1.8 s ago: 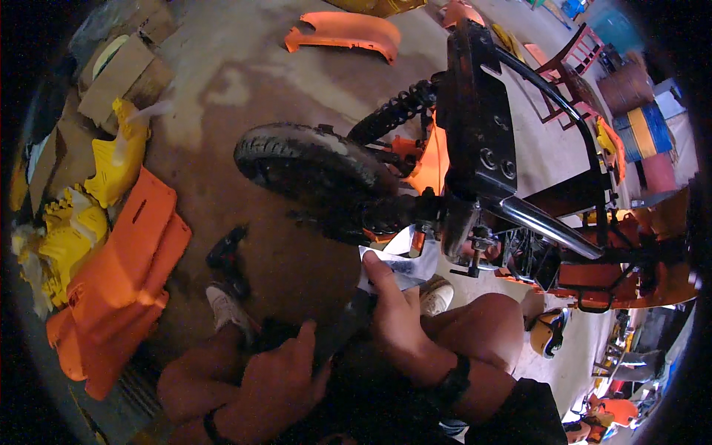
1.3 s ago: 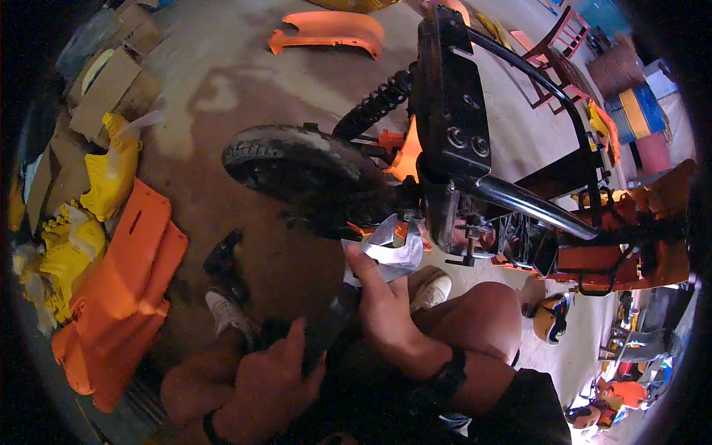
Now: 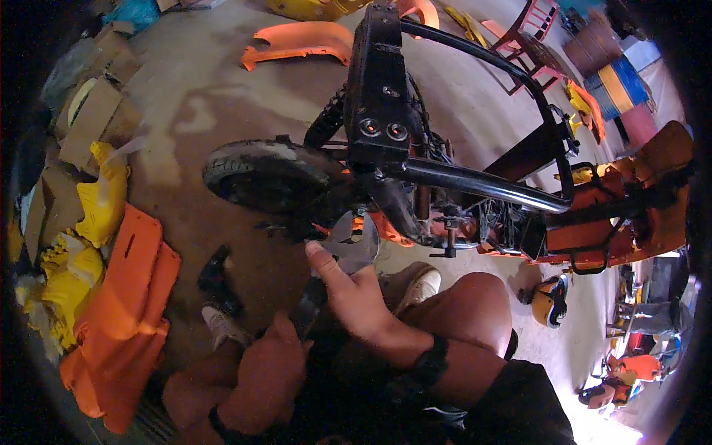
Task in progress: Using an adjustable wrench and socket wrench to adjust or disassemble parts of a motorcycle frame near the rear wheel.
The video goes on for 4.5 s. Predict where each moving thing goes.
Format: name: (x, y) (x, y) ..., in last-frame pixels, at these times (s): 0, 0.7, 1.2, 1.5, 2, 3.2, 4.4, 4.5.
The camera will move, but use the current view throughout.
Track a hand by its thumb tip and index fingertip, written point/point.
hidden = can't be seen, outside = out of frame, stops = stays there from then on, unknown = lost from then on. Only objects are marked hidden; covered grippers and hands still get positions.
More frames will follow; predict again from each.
large adjustable wrench with dark handle: (319, 284) (321, 294) (333, 297) (324, 290) (331, 287) (347, 304) (364, 302) (365, 304)
left hand: (308, 348)/(278, 326) (317, 357)/(282, 326) (306, 378)/(286, 336) (288, 371)/(270, 332) (317, 360)/(291, 324) (316, 373)/(306, 338) (351, 387)/(335, 348) (356, 392)/(338, 356)
right hand: (315, 248)/(313, 257) (321, 247)/(320, 263) (321, 268)/(317, 280) (313, 261)/(305, 276) (315, 253)/(309, 274) (330, 271)/(327, 270) (338, 292)/(347, 273) (341, 295)/(348, 275)

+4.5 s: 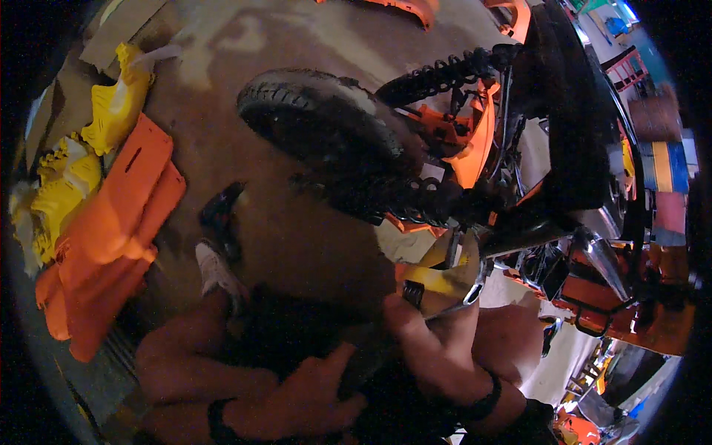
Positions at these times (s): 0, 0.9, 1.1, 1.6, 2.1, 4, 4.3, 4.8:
right hand: (392, 306)/(404, 281) (403, 299)/(398, 299) (404, 299)/(399, 302) (405, 307)/(403, 287) (400, 296)/(401, 281) (391, 326)/(397, 316) (393, 322)/(401, 309) (398, 320)/(414, 281)

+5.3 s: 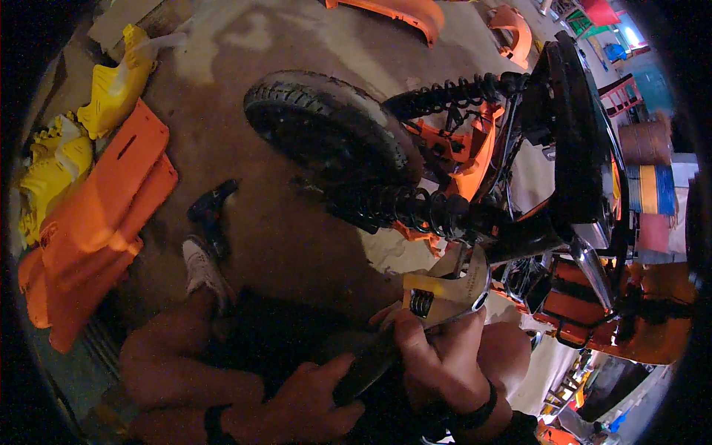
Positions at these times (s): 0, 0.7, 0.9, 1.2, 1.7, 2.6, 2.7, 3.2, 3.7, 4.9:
large adjustable wrench with dark handle: (407, 325) (407, 322) (406, 320) (406, 318) (406, 315) (413, 310) (412, 311) (410, 308) (411, 309) (399, 297)
left hand: (354, 412)/(349, 369) (356, 408)/(352, 370) (357, 404)/(351, 368) (357, 398)/(352, 357) (360, 388)/(358, 347) (359, 380)/(355, 351) (362, 380)/(356, 349) (361, 374)/(355, 341) (362, 375)/(356, 342) (381, 368)/(380, 344)
right hand: (402, 317)/(412, 286) (402, 314)/(410, 288) (405, 311)/(412, 287) (407, 307)/(413, 288) (402, 308)/(408, 288) (407, 299)/(409, 283) (406, 299)/(410, 284) (406, 293)/(413, 287) (412, 289)/(412, 284) (370, 291)/(378, 284)

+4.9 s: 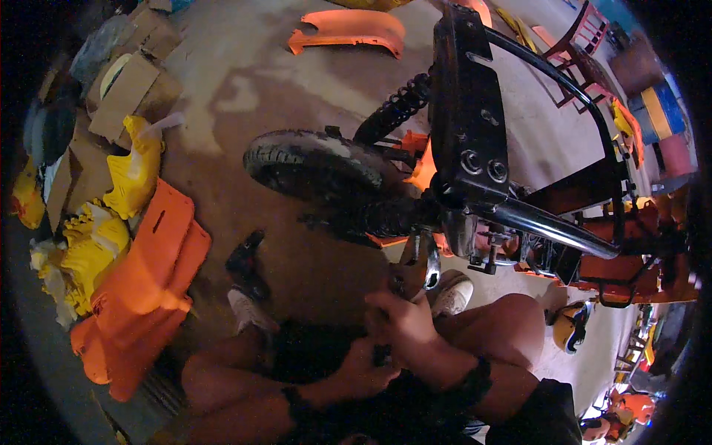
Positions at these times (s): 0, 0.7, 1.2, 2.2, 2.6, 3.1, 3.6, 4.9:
large adjustable wrench with dark handle: (402, 298) (386, 296) (381, 293) (386, 295) (406, 299) (415, 301) (421, 328) (410, 327)
left hand: (402, 367)/(399, 346) (371, 366)/(367, 345) (366, 358)/(358, 332) (377, 359)/(369, 336) (402, 359)/(393, 343) (404, 378)/(393, 345) (390, 374)/(383, 349) (345, 276)/(340, 262)
right hand: (366, 297)/(373, 290) (351, 282)/(367, 288) (347, 282)/(361, 291) (351, 284)/(364, 292) (369, 290)/(383, 300) (390, 286)/(397, 315) (387, 286)/(389, 307) (460, 219)/(467, 232)

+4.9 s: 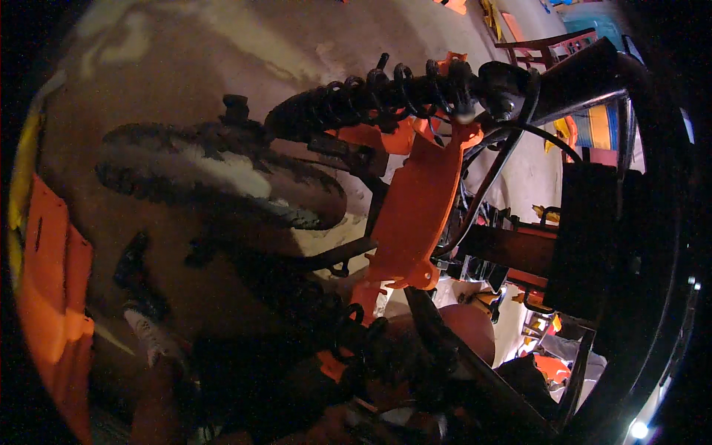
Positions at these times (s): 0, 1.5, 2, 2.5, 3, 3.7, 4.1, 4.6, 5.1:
large adjustable wrench with dark handle: (373, 409) (358, 380) (322, 361) (327, 368) (290, 380) (160, 376) (186, 384) (172, 379) (159, 378)
left hand: (265, 326)/(251, 296) (316, 418)/(303, 392) (317, 431)/(305, 408) (314, 432)/(302, 410) (229, 436)/(199, 405) (86, 394)/(65, 395) unknown
right hand: (432, 279)/(437, 294) (330, 363)/(338, 365) (310, 400)/(318, 395) (312, 401)/(323, 399) (293, 378)/(293, 390) (193, 403)/(176, 385) (239, 418)/(200, 394) (207, 406)/(195, 387) (180, 406)/(161, 395)

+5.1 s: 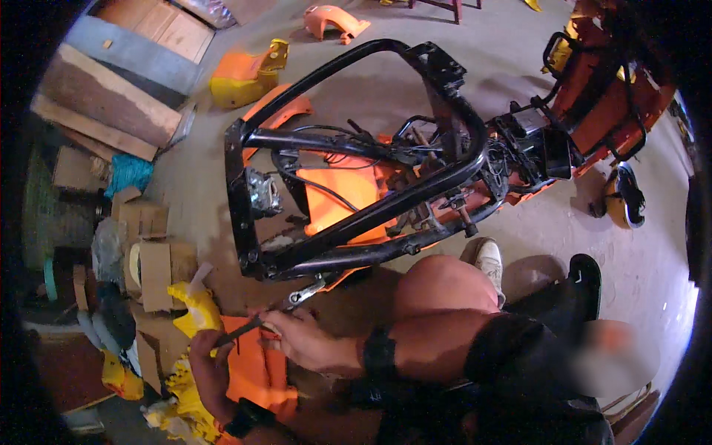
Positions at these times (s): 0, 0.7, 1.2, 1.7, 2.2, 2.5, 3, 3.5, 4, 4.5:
large adjustable wrench with dark handle: (267, 316) (275, 314) (285, 312) (284, 311) (284, 313) (285, 310) (290, 309) (289, 309) (275, 320) (277, 317)
left hand: (232, 348)/(222, 335) (239, 348)/(232, 338) (260, 342)/(253, 332) (249, 345)/(246, 336) (249, 345)/(243, 334) (251, 342)/(246, 333) (265, 339)/(257, 331) (266, 339)/(260, 332) (248, 350)/(245, 340) (247, 351)/(242, 343)
right hand: (264, 314)/(259, 311) (270, 313)/(266, 310) (281, 307)/(284, 305) (277, 308)/(274, 309) (277, 307)/(270, 310) (277, 307)/(272, 308) (281, 306)/(282, 307) (277, 308)/(278, 306) (269, 316)/(261, 318) (271, 317)/(262, 318)

